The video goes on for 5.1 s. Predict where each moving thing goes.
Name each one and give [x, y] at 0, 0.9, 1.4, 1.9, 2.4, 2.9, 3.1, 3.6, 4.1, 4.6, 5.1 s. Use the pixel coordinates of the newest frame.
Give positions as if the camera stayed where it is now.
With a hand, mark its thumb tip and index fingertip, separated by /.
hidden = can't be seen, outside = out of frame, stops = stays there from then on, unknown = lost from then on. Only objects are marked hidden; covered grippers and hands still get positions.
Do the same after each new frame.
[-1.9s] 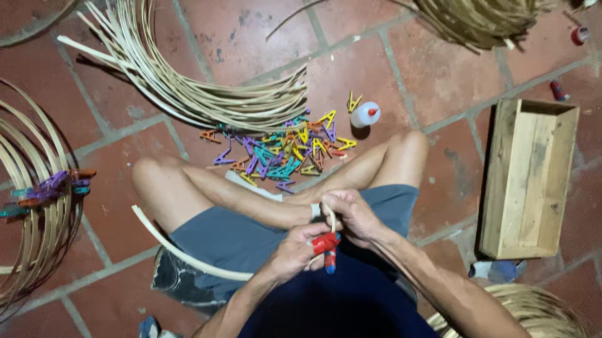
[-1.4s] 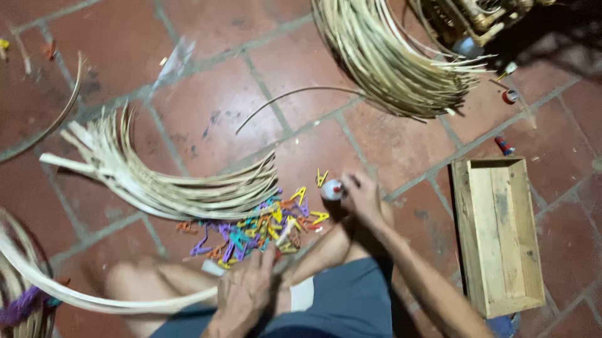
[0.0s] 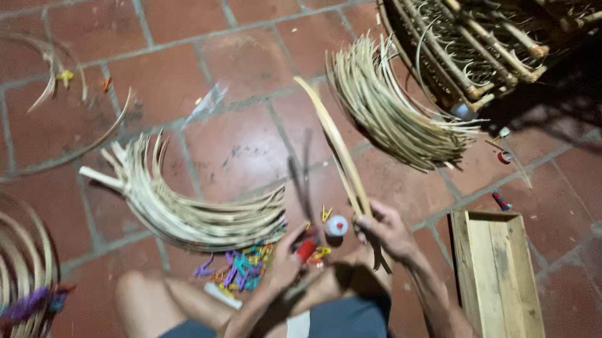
bunch of curved bamboo strips: [346, 169] [384, 217] [260, 226] outside outside outside outside outside [179, 325] hidden hidden
left hand: [308, 244]/[308, 224] [398, 319]/[381, 272] outside/[281, 334] outside outside outside outside outside [281, 301]/[286, 272] [251, 249]/[256, 233] [256, 256]/[255, 234]
right hand: [360, 218]/[353, 212] [371, 327]/[360, 313] [315, 334]/[314, 323] outside [262, 319]/[247, 294] [301, 301]/[291, 312] [301, 301]/[298, 317] [299, 321]/outside [327, 244]/[318, 246] [390, 121]/[394, 116] [389, 119]/[392, 121]

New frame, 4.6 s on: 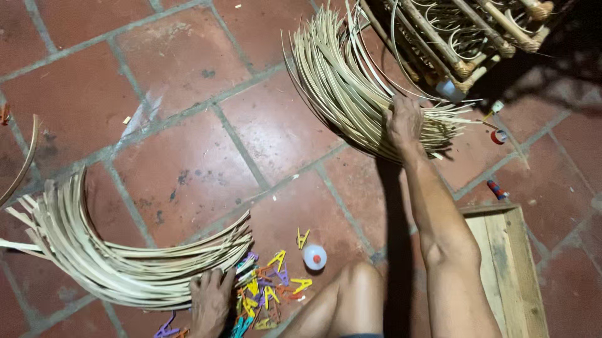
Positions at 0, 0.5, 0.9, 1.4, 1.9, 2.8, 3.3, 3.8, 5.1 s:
bunch of curved bamboo strips: hidden hidden [435, 90] [319, 203] outside outside outside outside hidden
left hand: [228, 289]/[232, 267] [236, 294]/[231, 269] [235, 303]/[226, 280] outside outside outside outside outside [242, 292]/[235, 267]
right hand: [387, 112]/[392, 105] [386, 109]/[390, 110] [432, 171]/[422, 182] [345, 337]/[342, 328] outside outside outside [272, 330]/outside [386, 129]/[387, 127]

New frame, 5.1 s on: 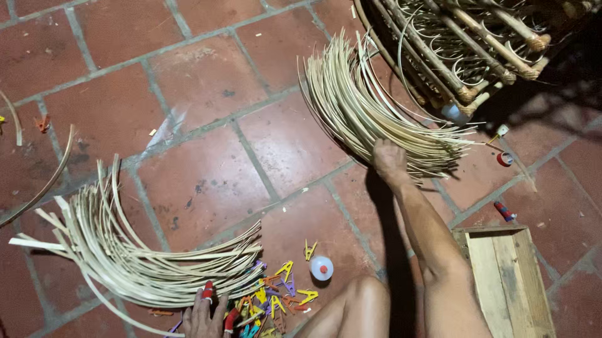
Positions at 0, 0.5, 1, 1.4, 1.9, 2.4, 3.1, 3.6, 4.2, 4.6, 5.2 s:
bunch of curved bamboo strips: hidden [382, 118] [361, 246] outside outside outside outside outside outside outside outside
left hand: [232, 315]/[226, 288] [222, 332]/[214, 304] outside/[205, 334] outside outside outside outside outside outside outside outside
right hand: [380, 147]/[381, 145] [397, 146]/[398, 149] outside outside outside outside outside outside outside outside outside

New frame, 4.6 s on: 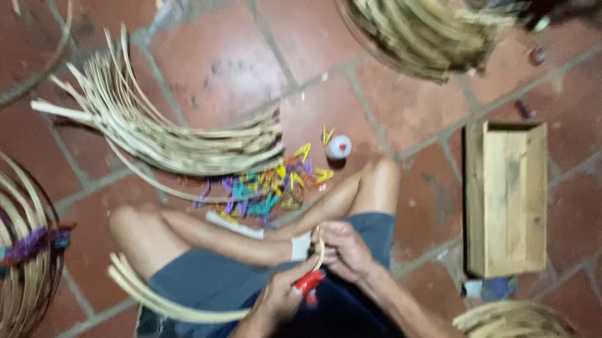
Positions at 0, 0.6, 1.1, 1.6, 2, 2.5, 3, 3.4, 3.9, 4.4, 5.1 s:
bunch of curved bamboo strips: [221, 316] [168, 285] hidden hidden hidden hidden hidden hidden hidden hidden hidden
bunch of curved bamboo strips: hidden hidden hidden [367, 56] [358, 52] [335, 142] [372, 134] [434, 138] [291, 124] [163, 336] [194, 323]
left hand: [310, 274]/[322, 258] [287, 272]/[302, 245] [258, 194]/[262, 178] [269, 216]/[266, 191] [280, 211]/[273, 194] [337, 162]/[359, 147] [381, 198]/[385, 198] [441, 224]/[442, 222] [357, 243]/[359, 224] [233, 311]/[238, 285] [278, 262]/[292, 258]
right hand: [322, 229]/[317, 241] [357, 212]/[339, 209] [393, 75]/[403, 68] [385, 86]/[384, 80] [377, 100]/[377, 93] [362, 214]/[349, 209] [358, 233]/[371, 211] [400, 238]/[395, 214] [338, 264]/[336, 252] [288, 271]/[278, 265] [298, 205]/[284, 199]

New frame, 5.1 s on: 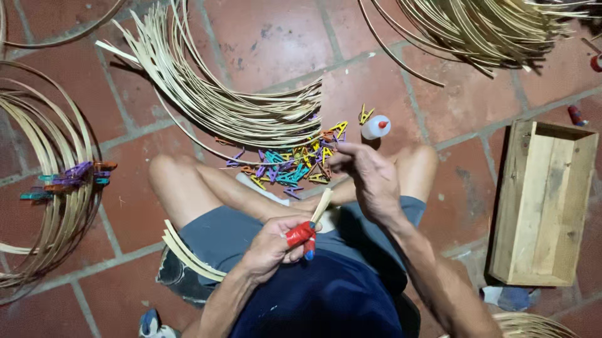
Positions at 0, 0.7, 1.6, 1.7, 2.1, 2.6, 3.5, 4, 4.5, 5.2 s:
bunch of curved bamboo strips: [221, 276] [243, 279] [252, 273] [254, 270] [232, 228] hidden hidden hidden hidden hidden
bunch of curved bamboo strips: [384, 45] [384, 45] [384, 45] [384, 45] [384, 45] [384, 25] [417, 32] [208, 260] [234, 268] [278, 254]
left hand: [308, 232]/[321, 231] [333, 231]/[342, 213] [348, 250]/[358, 250] [347, 251]/[356, 253] [329, 215]/[335, 191] [309, 162]/[313, 149] [337, 220]/[346, 202] [304, 224]/[312, 230] [329, 224]/[340, 214] [351, 239]/[360, 230]
right hand: [337, 175]/[322, 169] [363, 194]/[344, 200] [348, 207]/[348, 223] [347, 207]/[348, 224] [376, 153]/[368, 153] [392, 79]/[406, 59] [394, 193]/[390, 187] [330, 204]/[327, 194] [361, 186]/[343, 189] [355, 196]/[356, 213]

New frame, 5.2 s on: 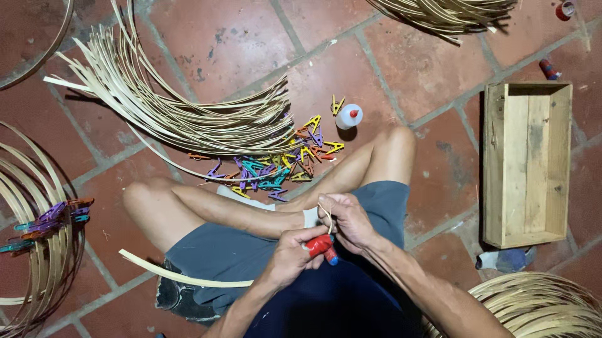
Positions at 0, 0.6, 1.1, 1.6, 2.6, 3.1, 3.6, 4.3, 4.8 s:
bunch of curved bamboo strips: [235, 284] [172, 174] hidden hidden hidden hidden hidden hidden hidden
bunch of curved bamboo strips: hidden hidden outside outside [180, 260] [193, 283] [209, 284] [223, 287] [231, 283]
left hand: [324, 242]/[334, 231] [275, 191]/[292, 165] [267, 176]/[273, 160] [276, 179]/[271, 155] [269, 247]/[269, 233] [275, 249]/[283, 255] [296, 237]/[306, 228] [314, 243]/[323, 236] [320, 250]/[329, 247]
right hand: [323, 198]/[326, 215] [383, 74]/[382, 76] [414, 7]/[421, 3] [462, 22]/[451, 36] [288, 232]/[290, 226] [285, 202]/[275, 186] [315, 188]/[298, 190] [323, 195]/[314, 210] [316, 202]/[317, 220]

